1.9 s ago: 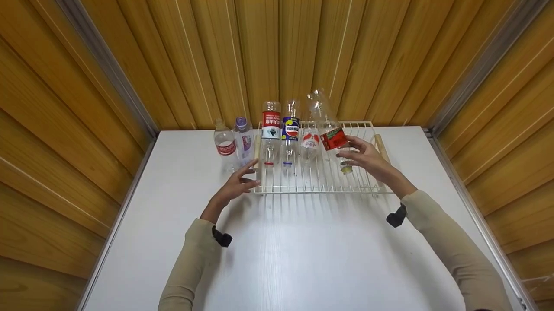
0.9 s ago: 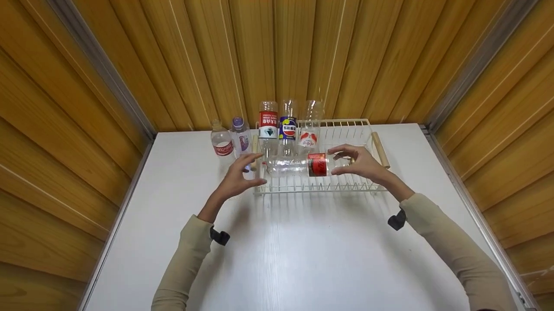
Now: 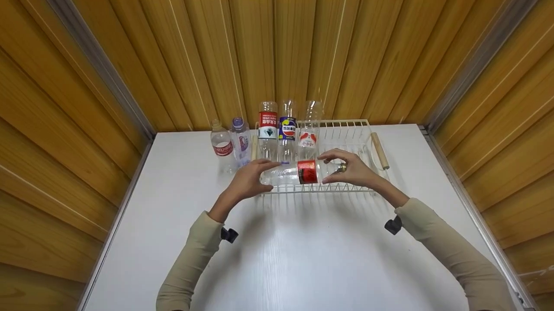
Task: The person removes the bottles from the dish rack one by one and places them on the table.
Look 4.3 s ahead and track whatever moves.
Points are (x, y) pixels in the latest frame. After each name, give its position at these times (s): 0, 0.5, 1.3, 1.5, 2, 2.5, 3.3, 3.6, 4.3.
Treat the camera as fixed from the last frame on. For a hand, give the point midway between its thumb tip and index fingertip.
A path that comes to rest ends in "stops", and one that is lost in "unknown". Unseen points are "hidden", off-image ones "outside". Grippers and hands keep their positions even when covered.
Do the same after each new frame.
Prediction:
clear bottle with red label and yellow neck: (298, 173) (273, 159) (200, 152) (195, 159) (192, 161) (201, 156) stops
left hand: (282, 179) (258, 171) (210, 170) (207, 177) (202, 174) (210, 170) (208, 176) (220, 181) (259, 175)
right hand: (326, 174) (350, 166) (388, 163) (389, 164) (390, 167) (389, 166) (390, 165) (391, 165) (395, 165)

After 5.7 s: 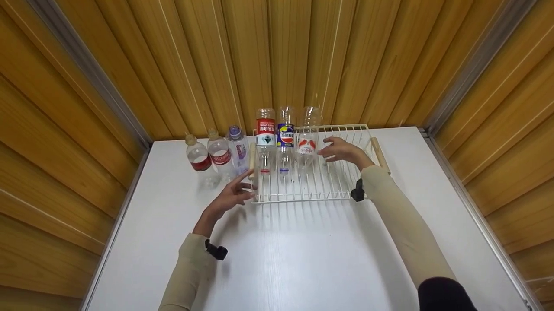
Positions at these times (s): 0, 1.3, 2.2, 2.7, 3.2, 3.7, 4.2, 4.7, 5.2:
clear bottle with white and red label: (307, 141) (307, 139) (319, 138) (312, 145) (307, 157) (308, 165) (304, 176) (299, 181) (294, 181)
left hand: (259, 184) (259, 184) (259, 184) (259, 184) (259, 184) (254, 181) (265, 180) (278, 185) (278, 187)
right hand: (326, 150) (309, 151) (329, 152) (332, 156) (333, 160) (335, 166) (330, 175) (324, 178) (319, 178)

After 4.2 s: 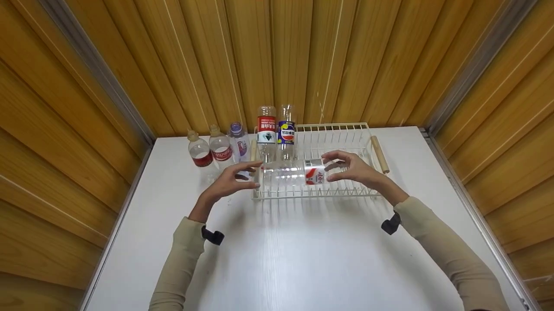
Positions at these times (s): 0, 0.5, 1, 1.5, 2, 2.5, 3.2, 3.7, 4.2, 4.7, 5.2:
clear bottle with white and red label: (303, 173) (298, 178) (294, 177) (276, 172) (254, 164) (232, 163) (204, 173) (184, 183) (185, 187) (184, 177) (185, 171)
left hand: (265, 176) (278, 181) (277, 182) (260, 181) (242, 178) (233, 182) (216, 187) (196, 194) (194, 197) (191, 189) (192, 183)
right hand: (329, 171) (323, 174) (318, 175) (346, 165) (378, 155) (385, 156) (389, 164) stops

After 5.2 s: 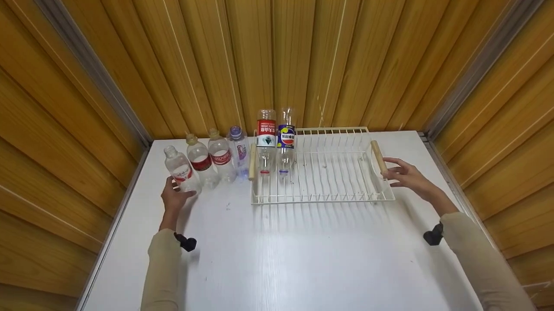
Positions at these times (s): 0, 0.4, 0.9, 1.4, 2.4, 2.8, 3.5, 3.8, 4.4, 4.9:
left hand: (190, 187) (189, 187) (187, 198) (220, 201) (261, 183) stops
right hand: (390, 169) (389, 168) (390, 169) (390, 168) (389, 158) (355, 148) (303, 151) (297, 149) (289, 150) (298, 145)

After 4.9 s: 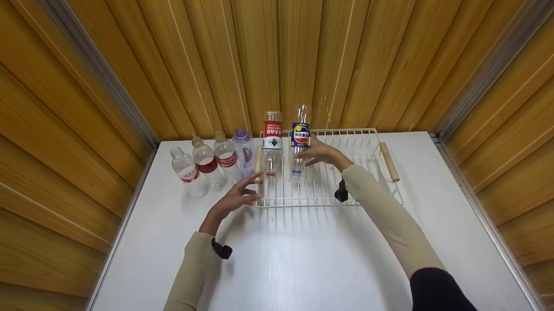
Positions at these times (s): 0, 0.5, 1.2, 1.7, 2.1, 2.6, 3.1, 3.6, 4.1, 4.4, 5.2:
clear Pepsi bottle with blue label: (300, 139) (320, 134) (319, 139) (312, 164) (315, 168) (313, 178) (310, 187) (301, 186) (265, 172) (250, 174) (215, 184)
left hand: (266, 187) (266, 187) (267, 186) (267, 186) (265, 183) (286, 184) (294, 195) (283, 196) (254, 187) (242, 189) (224, 200)
right hand: (305, 147) (325, 147) (339, 146) (337, 160) (339, 164) (339, 174) (335, 184) (348, 174) (383, 165) (396, 165) (399, 170)

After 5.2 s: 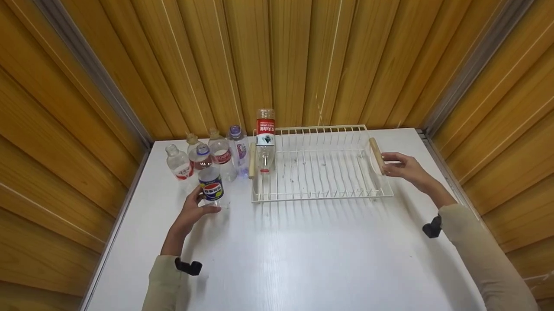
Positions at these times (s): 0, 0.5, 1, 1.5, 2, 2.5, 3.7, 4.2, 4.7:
clear Pepsi bottle with blue label: (210, 180) (188, 186) (165, 191) (161, 184) (164, 180) stops
left hand: (219, 197) (197, 201) (178, 204) (171, 198) (173, 194) (169, 198) (234, 191) (256, 180) (260, 184)

